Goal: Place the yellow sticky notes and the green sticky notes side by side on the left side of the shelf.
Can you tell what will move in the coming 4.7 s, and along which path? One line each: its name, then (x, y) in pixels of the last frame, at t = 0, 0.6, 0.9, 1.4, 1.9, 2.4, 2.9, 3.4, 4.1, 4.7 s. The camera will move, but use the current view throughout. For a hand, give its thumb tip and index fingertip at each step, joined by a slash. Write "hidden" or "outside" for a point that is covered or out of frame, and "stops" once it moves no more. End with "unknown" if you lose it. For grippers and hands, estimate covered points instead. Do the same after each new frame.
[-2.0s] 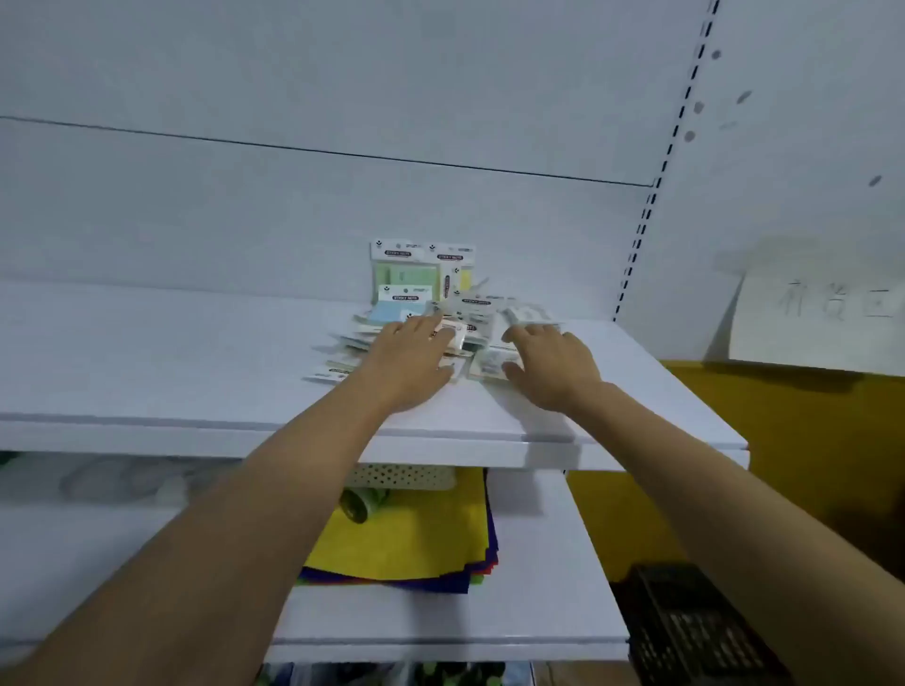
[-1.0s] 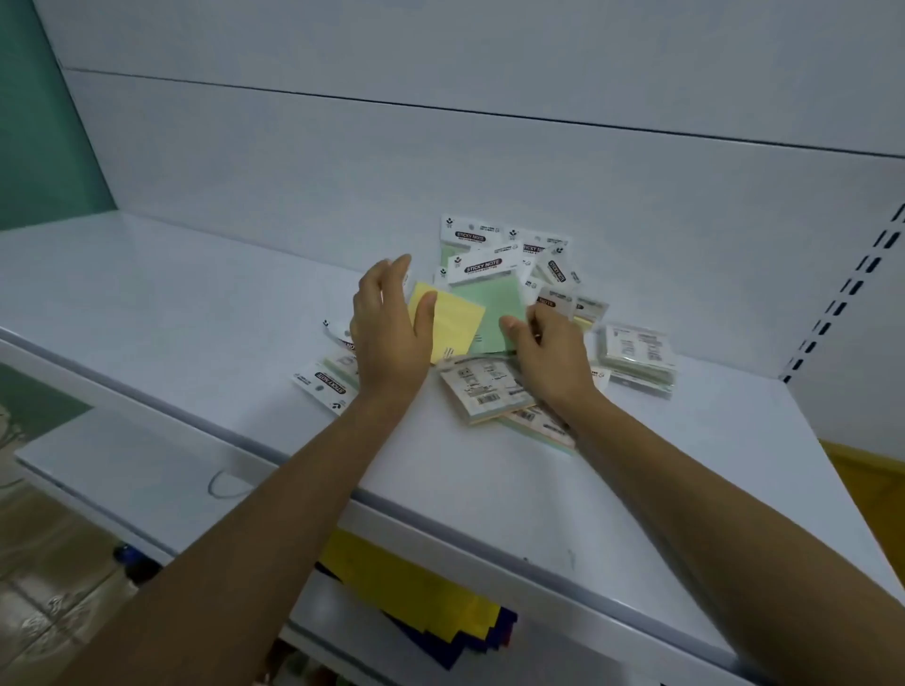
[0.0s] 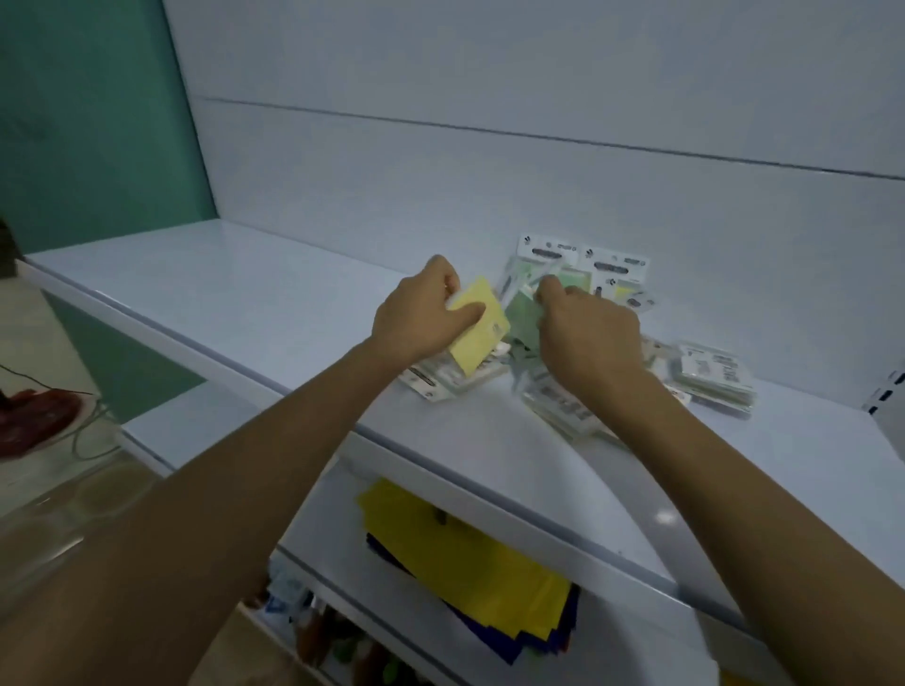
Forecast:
yellow sticky note pack: (474, 327) outside outside outside outside (201, 203) (248, 204) (250, 197) (268, 207) (268, 208)
green sticky note pack: (529, 311) (116, 287) outside outside (82, 219) (232, 214) (287, 219) (295, 220) (307, 217) (312, 219)
left hand: (480, 301)/(454, 289) outside outside outside (12, 233)/outside (202, 217)/(193, 214) (244, 214)/(245, 215) (242, 210)/(241, 208) (262, 223)/(252, 226) (263, 223)/(250, 224)
right hand: (567, 316)/(554, 290) (112, 297)/(127, 281) outside outside (79, 223)/(77, 194) (238, 223)/(238, 198) (291, 229)/(308, 220) (300, 230)/(316, 226) (313, 236)/(326, 228) (322, 238)/(327, 233)

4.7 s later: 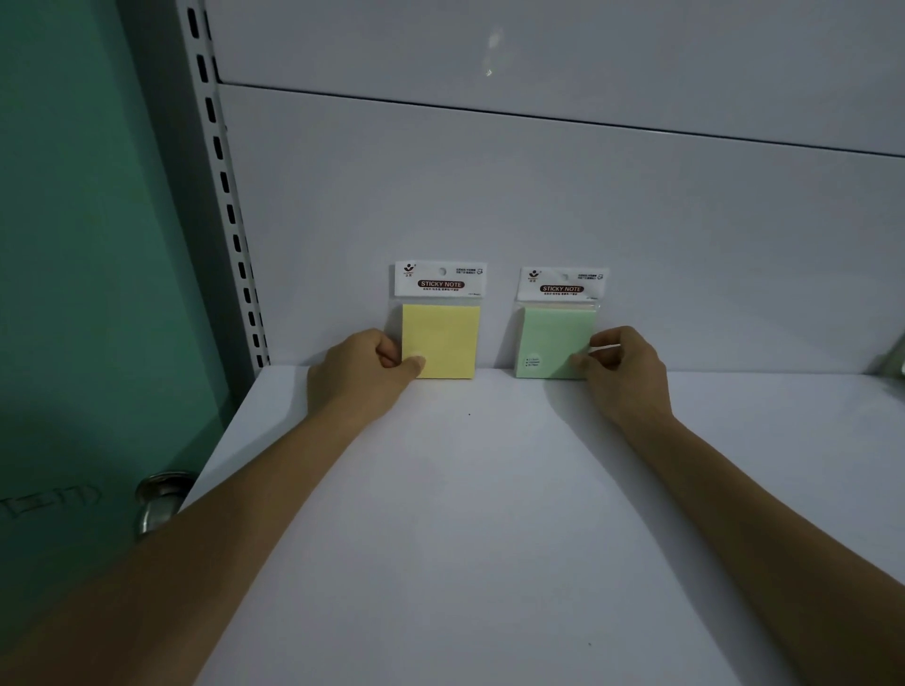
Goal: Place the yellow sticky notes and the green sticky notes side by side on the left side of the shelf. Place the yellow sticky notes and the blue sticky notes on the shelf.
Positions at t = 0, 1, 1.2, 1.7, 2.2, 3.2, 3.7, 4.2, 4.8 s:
left hand: (420, 353)/(395, 363) (850, 534)/(807, 432) outside unknown
right hand: (579, 355)/(588, 344) outside unknown

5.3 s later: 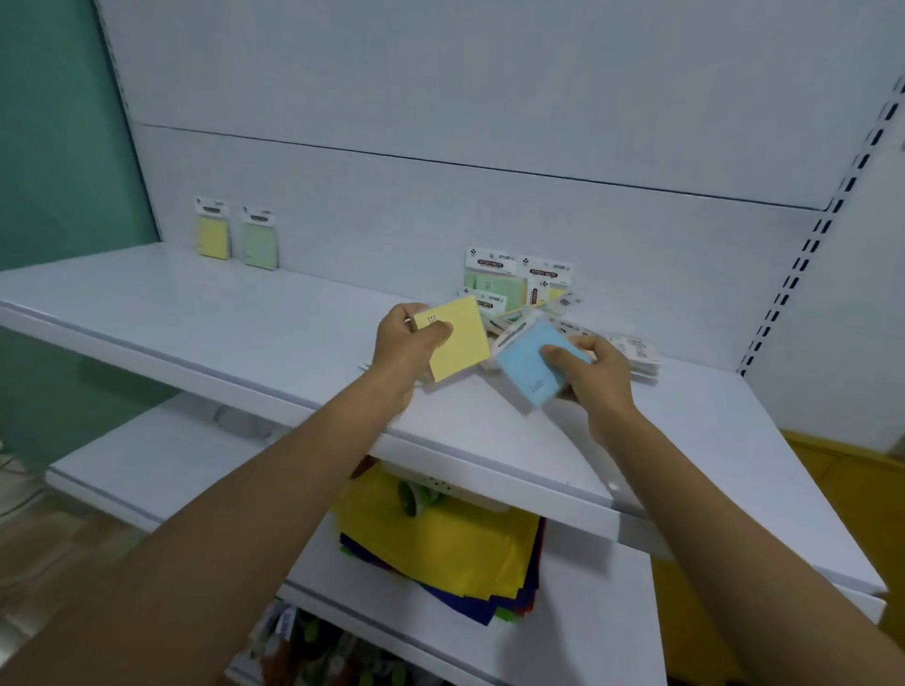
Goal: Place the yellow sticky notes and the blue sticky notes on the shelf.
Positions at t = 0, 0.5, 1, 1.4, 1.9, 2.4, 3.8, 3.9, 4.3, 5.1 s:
yellow sticky note pack: (452, 338) (189, 325) outside outside (131, 262) (207, 248) (214, 230) stops
blue sticky note pack: (537, 358) (255, 321) outside (13, 312) (162, 259) (213, 250) (231, 249) (239, 251) (308, 253) (313, 248)
left hand: (443, 326)/(430, 310) (152, 318)/(136, 308) outside outside (90, 249)/(87, 237) (178, 238)/(171, 229) (187, 214)/(183, 224) (208, 232)/(203, 240) (293, 265)/(298, 260) (298, 276)/(299, 240)
right hand: (544, 349)/(563, 350) (274, 333)/(303, 307) outside/(40, 333) (41, 323)/(74, 303) (183, 268)/(190, 252) (226, 258)/(241, 247) (237, 258)/(253, 246) (246, 259)/(260, 246) (319, 263)/(334, 248) (331, 271)/(327, 268)

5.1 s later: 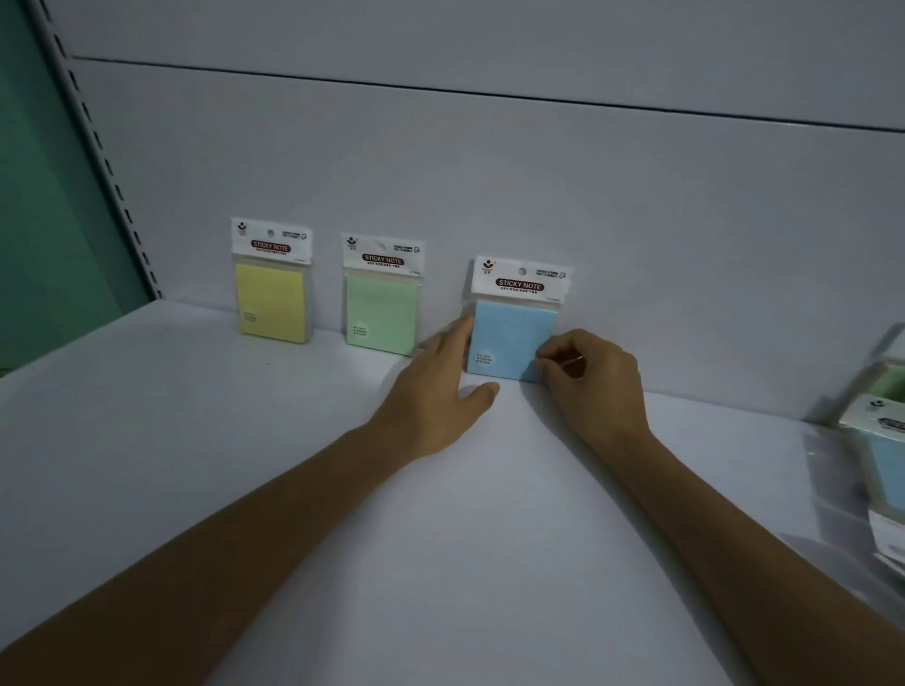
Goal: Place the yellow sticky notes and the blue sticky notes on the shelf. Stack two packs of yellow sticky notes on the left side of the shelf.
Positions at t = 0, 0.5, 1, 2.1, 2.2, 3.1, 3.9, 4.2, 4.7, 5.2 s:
left hand: (492, 381)/(478, 304) (497, 385)/(466, 303) (433, 486)/(425, 370) unknown
right hand: (544, 360)/(541, 356) (541, 365)/(531, 347) (531, 480)/(561, 440) unknown

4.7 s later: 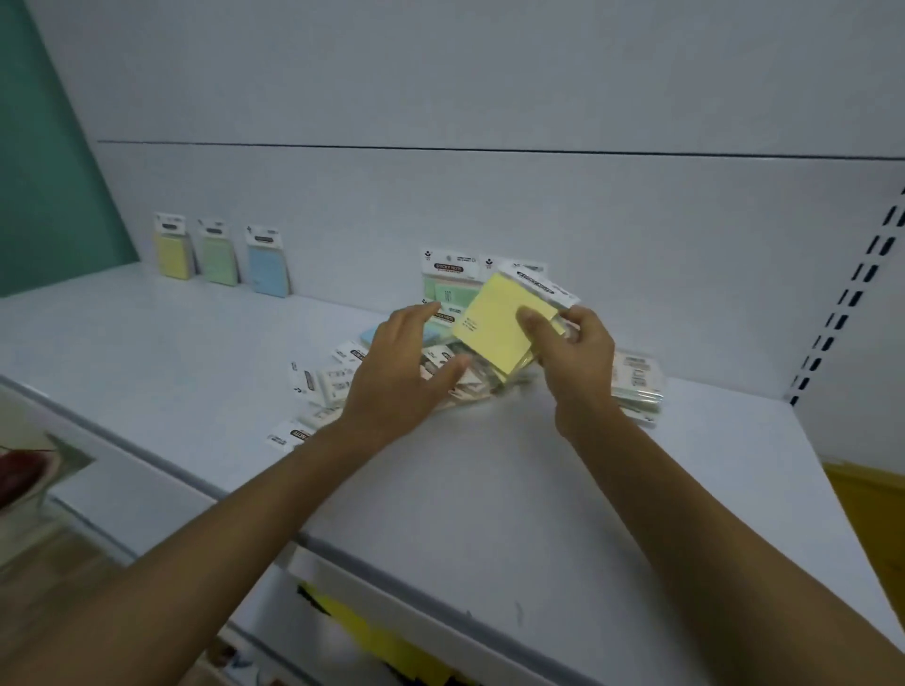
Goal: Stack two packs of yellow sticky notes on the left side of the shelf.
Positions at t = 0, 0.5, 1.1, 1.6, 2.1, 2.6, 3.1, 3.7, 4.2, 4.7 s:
yellow sticky note pack: (452, 372) (377, 348) outside outside outside outside (139, 290) (204, 257) (248, 291) (263, 286)
yellow sticky note pack: (509, 318) (410, 365) outside outside outside outside (19, 271) (154, 268) (163, 230) (172, 224)
left hand: (465, 356)/(442, 307) (358, 366)/(341, 345) outside outside outside outside outside (81, 238)/(80, 230) (133, 259)/(133, 252) (155, 258)/(167, 246)
right hand: (522, 313)/(542, 312) (390, 361)/(375, 363) outside/(3, 429) outside outside outside (20, 275)/(8, 257) (148, 278)/(165, 266) (173, 257)/(170, 245) (163, 266)/(179, 252)

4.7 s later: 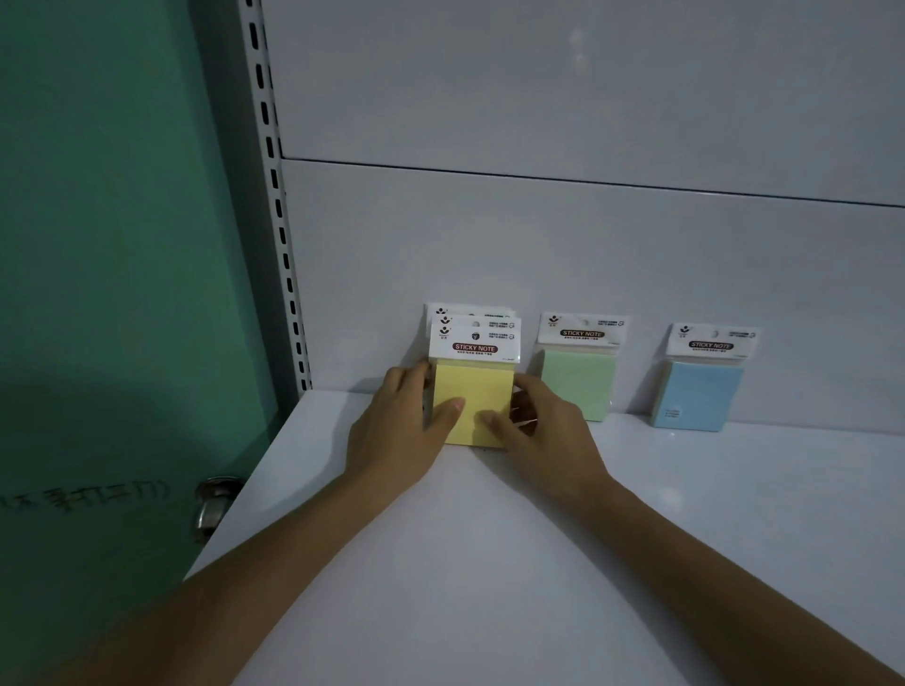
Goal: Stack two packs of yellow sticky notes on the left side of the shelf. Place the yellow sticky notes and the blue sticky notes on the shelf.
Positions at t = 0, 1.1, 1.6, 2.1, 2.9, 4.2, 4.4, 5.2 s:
left hand: (459, 394)/(436, 362) (472, 395)/(453, 335) outside unknown
right hand: (488, 409)/(494, 375) (522, 456)/(549, 416) outside unknown

